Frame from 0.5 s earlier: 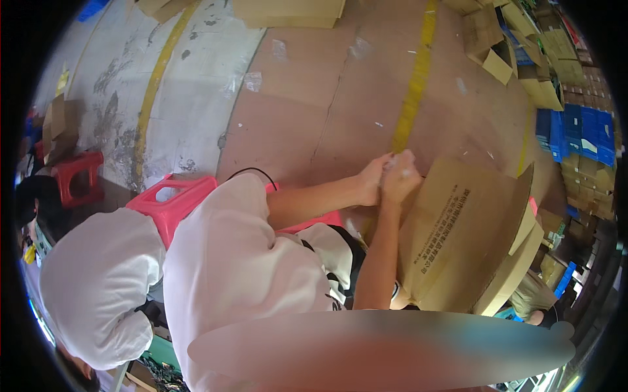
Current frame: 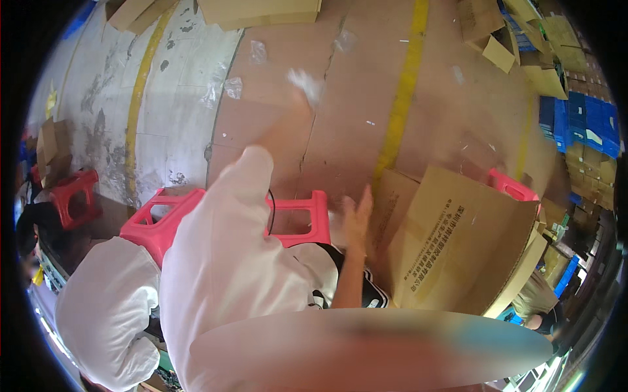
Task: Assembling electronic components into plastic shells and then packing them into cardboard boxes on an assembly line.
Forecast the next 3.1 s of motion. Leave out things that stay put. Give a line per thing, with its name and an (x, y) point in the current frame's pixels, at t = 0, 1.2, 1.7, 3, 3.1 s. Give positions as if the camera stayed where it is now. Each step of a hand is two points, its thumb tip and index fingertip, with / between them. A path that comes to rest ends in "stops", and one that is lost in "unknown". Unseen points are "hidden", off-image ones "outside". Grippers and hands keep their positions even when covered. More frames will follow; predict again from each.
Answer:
left hand: (314, 106)/(326, 108) (509, 279)/(512, 274) (425, 285)/(434, 294) (389, 386)/outside (391, 383)/(397, 390)
right hand: (350, 203)/(373, 191) (288, 316)/(288, 312) (282, 317)/(283, 314) (278, 321)/(279, 317) (278, 321)/(279, 317)

